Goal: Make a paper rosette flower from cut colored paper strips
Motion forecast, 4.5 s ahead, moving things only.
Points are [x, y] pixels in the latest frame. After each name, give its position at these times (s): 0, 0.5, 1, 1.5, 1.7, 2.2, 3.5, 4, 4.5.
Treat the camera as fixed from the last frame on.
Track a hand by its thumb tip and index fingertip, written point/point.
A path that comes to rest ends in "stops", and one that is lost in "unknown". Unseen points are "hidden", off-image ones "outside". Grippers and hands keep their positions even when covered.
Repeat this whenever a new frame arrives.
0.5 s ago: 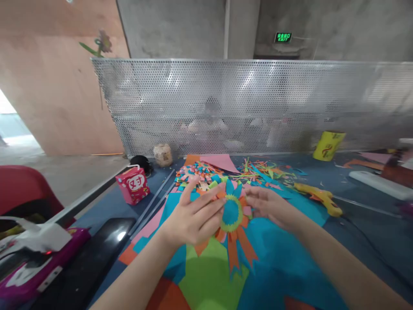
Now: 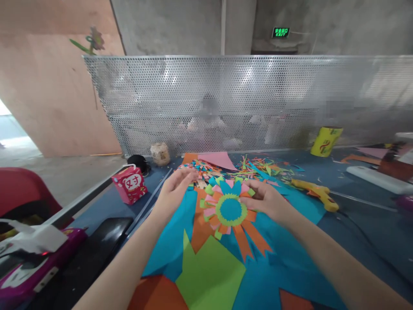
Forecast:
multicolored paper rosette: [230, 209] [230, 215] [231, 214] [232, 213] [232, 212] [237, 191] [236, 190] [240, 205] [233, 207]
left hand: [196, 173]/[198, 173] [209, 186]/[208, 183] [208, 186]/[208, 182] [208, 188]/[210, 182] [209, 187]/[211, 181] [207, 184]/[212, 188] [204, 182]/[208, 189] [201, 177]/[207, 168] [205, 180]/[209, 174]
right hand: [238, 200]/[240, 195] [236, 203]/[240, 201] [237, 202]/[239, 197] [239, 201]/[244, 198] [239, 200]/[244, 199] [250, 210]/[242, 223] [243, 208]/[240, 212] [248, 189]/[246, 184] [239, 194]/[243, 194]

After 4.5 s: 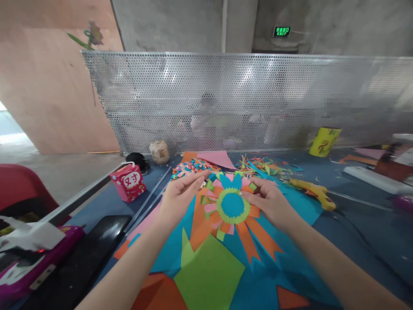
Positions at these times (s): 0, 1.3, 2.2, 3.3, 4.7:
multicolored paper rosette: [233, 206] [233, 192] [244, 173] [268, 162] [256, 169]
left hand: [205, 178]/[209, 172] [249, 242]/[248, 202] [236, 216]/[229, 229] [246, 235]/[232, 209] [244, 221]/[238, 200]
right hand: [239, 193]/[243, 192] [238, 191]/[243, 191] [253, 176]/[258, 181] [272, 167]/[276, 166] [263, 169]/[260, 172]

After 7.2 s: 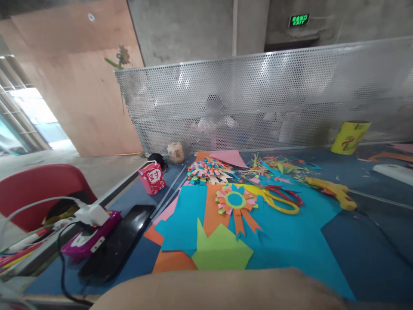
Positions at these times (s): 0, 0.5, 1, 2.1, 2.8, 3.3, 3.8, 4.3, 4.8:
multicolored paper rosette: [235, 200] [235, 200] [235, 200] [236, 192] [238, 191] stops
left hand: outside [312, 291]/[295, 268] [296, 308]/[276, 258] [223, 185]/[218, 179] [233, 193]/[227, 187] [232, 193]/[226, 187] [232, 193]/[226, 187] [234, 193]/[229, 184] [234, 193]/[228, 183]

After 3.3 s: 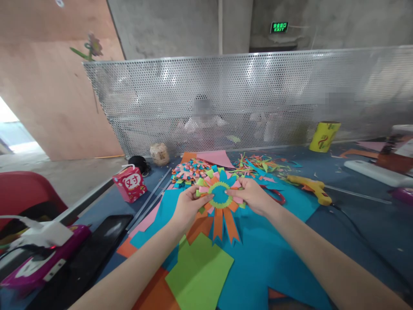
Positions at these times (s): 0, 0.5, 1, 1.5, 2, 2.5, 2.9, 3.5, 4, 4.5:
multicolored paper rosette: [220, 195] [220, 195] [221, 196] [222, 195] [193, 176] [190, 193] [184, 210] stops
left hand: [216, 197]/[210, 190] [216, 197]/[210, 190] [217, 197]/[213, 187] [218, 197]/[212, 185] [190, 179]/[185, 174] [186, 191]/[183, 182] [183, 189]/[178, 175] [203, 197]/[207, 193] [217, 203]/[217, 194] [225, 204]/[224, 202]
right hand: [223, 193]/[235, 192] [224, 191]/[235, 191] [225, 186]/[239, 189] [225, 185]/[241, 190] [242, 177]/[240, 178] [243, 194]/[239, 188] [242, 204]/[235, 194] [242, 199]/[237, 193] [237, 184]/[234, 179] [228, 188]/[230, 185]

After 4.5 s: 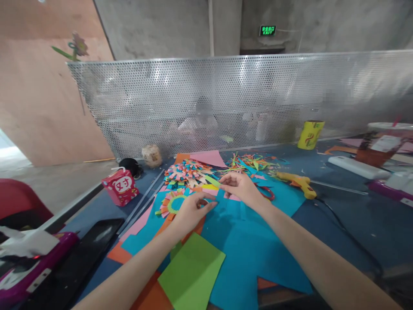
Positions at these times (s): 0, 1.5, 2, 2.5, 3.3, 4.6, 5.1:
blue paper strip: [219, 195] [205, 194] [199, 189] stops
yellow hot glue gun: [298, 182] [290, 180] [235, 164] [225, 171] [224, 171] [222, 173] [232, 165]
left hand: [216, 203]/[216, 201] [201, 196]/[200, 197] [193, 191]/[193, 192] stops
right hand: [219, 187]/[222, 184] [277, 168]/[286, 163] [239, 175]/[247, 167] [237, 178]/[239, 176] [236, 178]/[238, 175] [236, 180]/[235, 177] [240, 173]/[245, 170]

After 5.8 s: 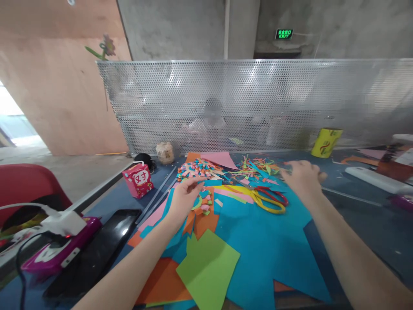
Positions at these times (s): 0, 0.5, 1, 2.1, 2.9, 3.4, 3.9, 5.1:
multicolored paper rosette: [198, 205] [198, 205] [196, 208] [196, 187] [207, 190] [213, 191] [220, 193] [221, 198]
blue paper strip: [213, 183] [207, 181] [228, 178] [218, 184] [247, 168] [265, 144] [248, 154] [240, 160]
left hand: [205, 184]/[207, 180] [200, 184]/[202, 174] [190, 201]/[183, 196] [184, 173]/[179, 168] [199, 184]/[198, 177] [205, 189]/[204, 179] [209, 196]/[209, 186] [212, 193]/[212, 187]
right hand: [278, 169]/[284, 168] [214, 181]/[212, 186] [231, 176]/[233, 176] [220, 181]/[221, 180] [244, 159]/[240, 160] [261, 146]/[264, 149] [250, 157]/[253, 151] [248, 160]/[250, 154]

